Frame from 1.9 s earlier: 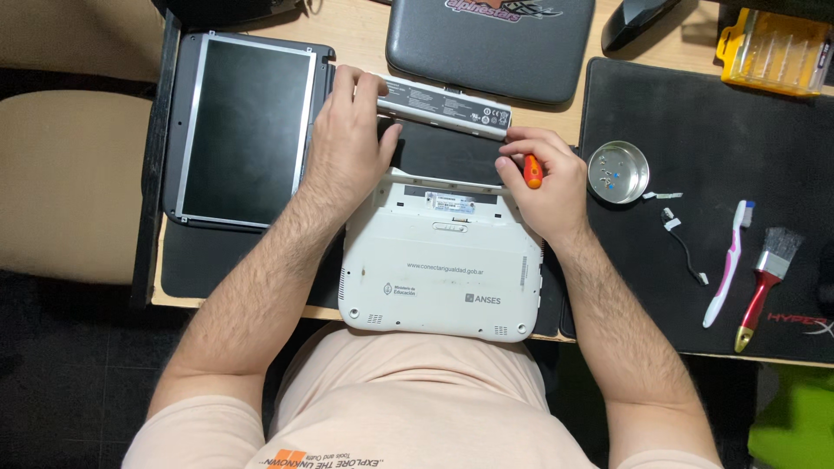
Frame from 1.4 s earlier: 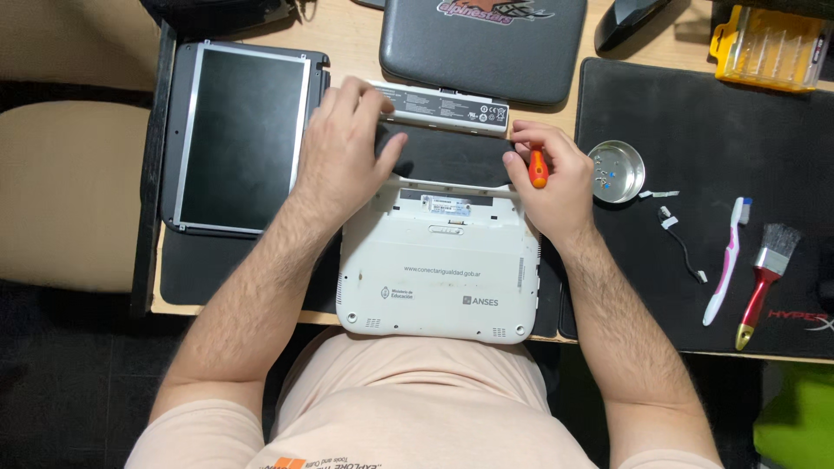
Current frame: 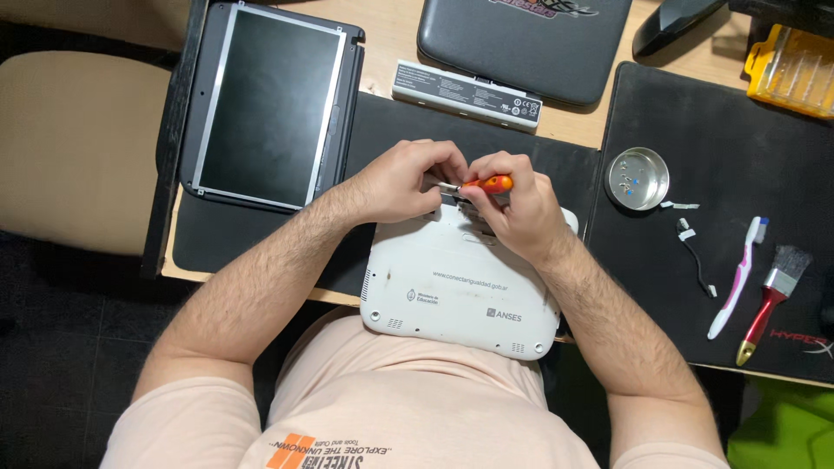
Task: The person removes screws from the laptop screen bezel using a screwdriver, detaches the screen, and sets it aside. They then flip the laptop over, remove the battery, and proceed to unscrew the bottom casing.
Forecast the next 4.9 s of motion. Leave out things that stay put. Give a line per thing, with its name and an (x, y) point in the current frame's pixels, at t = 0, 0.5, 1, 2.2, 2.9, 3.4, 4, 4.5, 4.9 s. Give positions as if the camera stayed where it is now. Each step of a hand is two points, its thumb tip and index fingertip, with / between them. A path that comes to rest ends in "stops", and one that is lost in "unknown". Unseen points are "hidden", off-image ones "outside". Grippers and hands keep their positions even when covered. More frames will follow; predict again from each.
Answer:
right hand: (463, 186)/(484, 176) (459, 189)/(479, 182) (474, 204)/(471, 192) (492, 199)/(473, 186) (497, 191)/(476, 183) (506, 193)/(495, 172) (498, 191)/(490, 173) (513, 200)/(506, 175) (494, 209)/(494, 186)

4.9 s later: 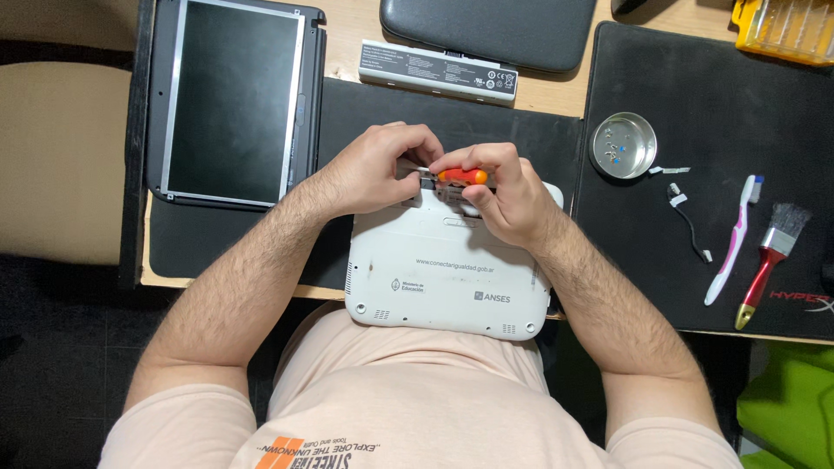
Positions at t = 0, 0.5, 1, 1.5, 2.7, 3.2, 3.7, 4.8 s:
orange-handled screwdriver: (456, 176) (556, 124) (664, 96) (568, 143) (523, 167) (517, 175) (521, 168) (521, 161)
left hand: (417, 178)/(439, 167) (417, 175)/(444, 167) (416, 173)/(447, 170) (422, 162)/(437, 164) (426, 165)/(439, 160) (426, 165)/(438, 160) (425, 167)/(437, 161) (415, 167)/(438, 161)
right hand: (468, 191)/(468, 165) (519, 136)/(526, 124) (638, 102)/(651, 108) (537, 158)/(559, 127) (501, 167)/(522, 161) (514, 180)/(498, 171) (529, 171)/(521, 158) (537, 157)/(504, 135)

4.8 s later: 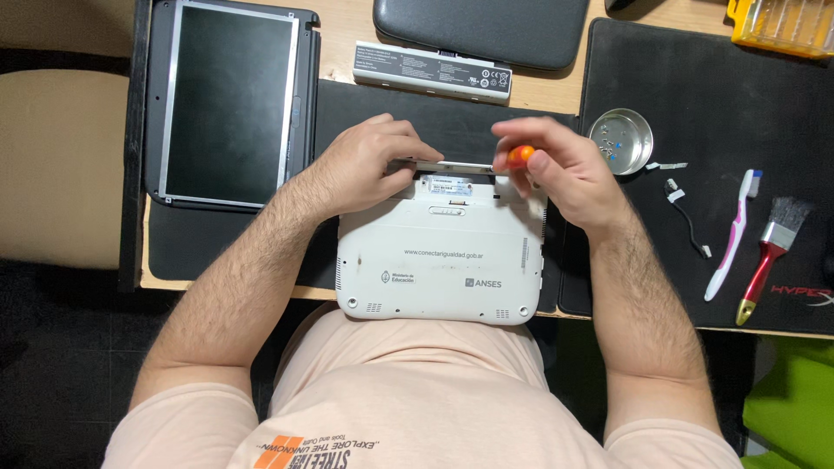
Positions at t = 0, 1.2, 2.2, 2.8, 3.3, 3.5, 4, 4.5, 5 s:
orange-handled screwdriver: (515, 159) (513, 163) (684, 87) (488, 171) (483, 175) (483, 175) (481, 180) (480, 186) (476, 180)
left hand: (410, 167)/(433, 160) (408, 166)/(434, 161) (420, 166)/(437, 162) (425, 173)/(437, 169) (423, 173)/(437, 167) (423, 173)/(437, 167) (424, 172)/(438, 167) (429, 174)/(438, 169) (436, 173)/(439, 169)
right hand: (530, 155)/(497, 133) (493, 180)/(491, 164) (646, 99)/(672, 93) (458, 179)/(480, 164) (458, 177)/(475, 170) (457, 177)/(474, 170) (468, 184)/(456, 171) (471, 198)/(467, 185) (486, 178)/(460, 166)

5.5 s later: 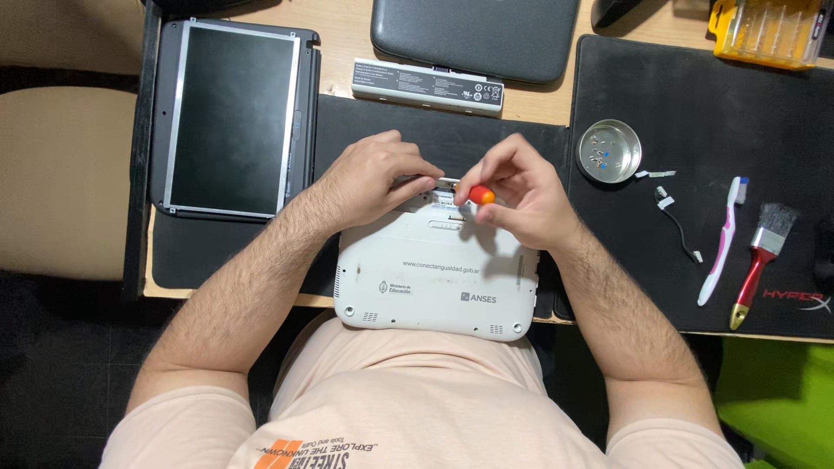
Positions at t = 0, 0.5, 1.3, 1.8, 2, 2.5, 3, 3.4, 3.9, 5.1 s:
orange-handled screwdriver: (477, 194) (474, 187) (486, 178) (639, 117) (643, 113) (649, 107) (519, 162) (498, 177) (494, 180) (488, 188)
left hand: (435, 181)/(437, 177) (431, 181)/(435, 177) (431, 180)/(436, 176) (427, 180)/(436, 176) (422, 181)/(435, 178) (391, 143)/(415, 139) (405, 157)/(427, 161) stops
right hand: (468, 213)/(471, 176) (480, 189)/(455, 174) (492, 182)/(479, 170) (628, 97)/(644, 101) (612, 125)/(624, 124) (617, 112)/(636, 119) (496, 175)/(521, 138) (479, 188)/(495, 161) (475, 195)/(493, 167) (477, 200)/(483, 175)

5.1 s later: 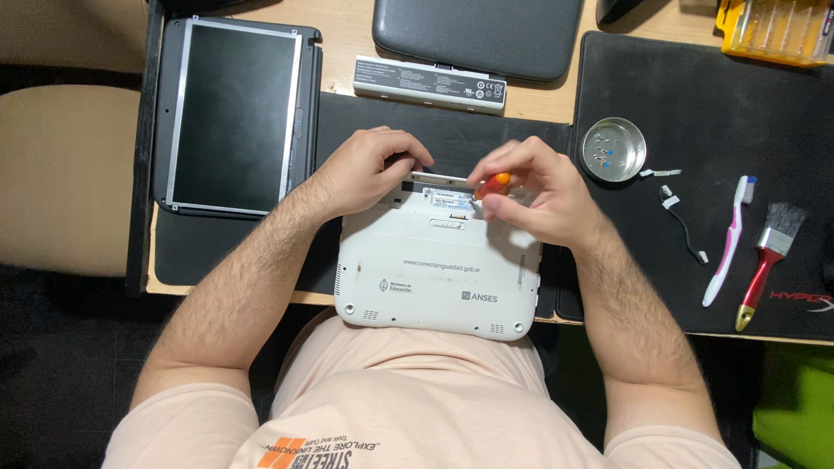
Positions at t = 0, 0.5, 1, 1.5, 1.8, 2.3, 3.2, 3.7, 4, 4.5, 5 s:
orange-handled screwdriver: (490, 186) (486, 184) (490, 181) (495, 185) (493, 181) (493, 181) (492, 167) (653, 113) (664, 106) (678, 103) (657, 110)
right hand: (479, 198)/(485, 173) (493, 178)/(489, 165) (508, 161)/(483, 160) (500, 183)/(496, 161) (512, 161)/(485, 151) (495, 180)/(492, 164) (507, 154)/(476, 147) (674, 85)/(657, 89) (641, 115)/(648, 118) (652, 105)/(668, 111) (625, 119)/(638, 124)

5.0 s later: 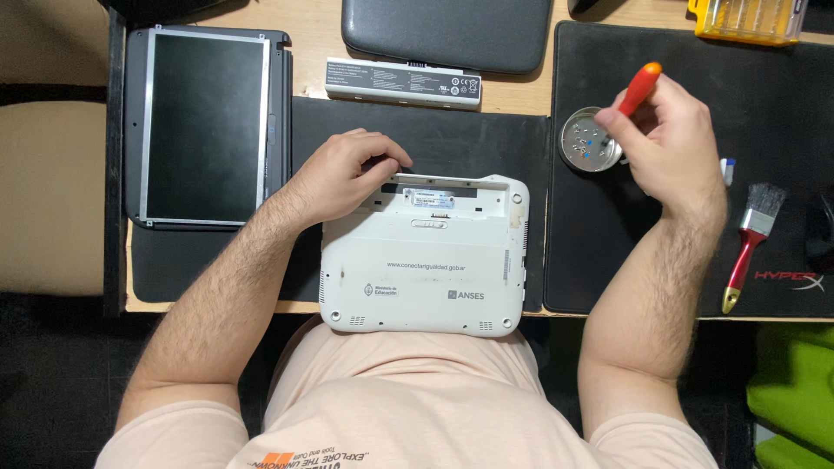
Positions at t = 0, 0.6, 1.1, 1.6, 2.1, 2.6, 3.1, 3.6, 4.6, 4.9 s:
orange-handled screwdriver: (631, 99) (536, 173) (537, 172) (536, 172) (533, 176) (534, 176) (534, 172) (522, 191) stops
right hand: (600, 110)/(613, 114) (515, 185)/(506, 176) (516, 182)/(511, 180) (513, 184)/(510, 179) (511, 189)/(509, 177) (503, 188)/(511, 182) (510, 186)/(506, 175) (517, 202)/(509, 195) (525, 182)/(507, 173) (524, 186)/(513, 187)

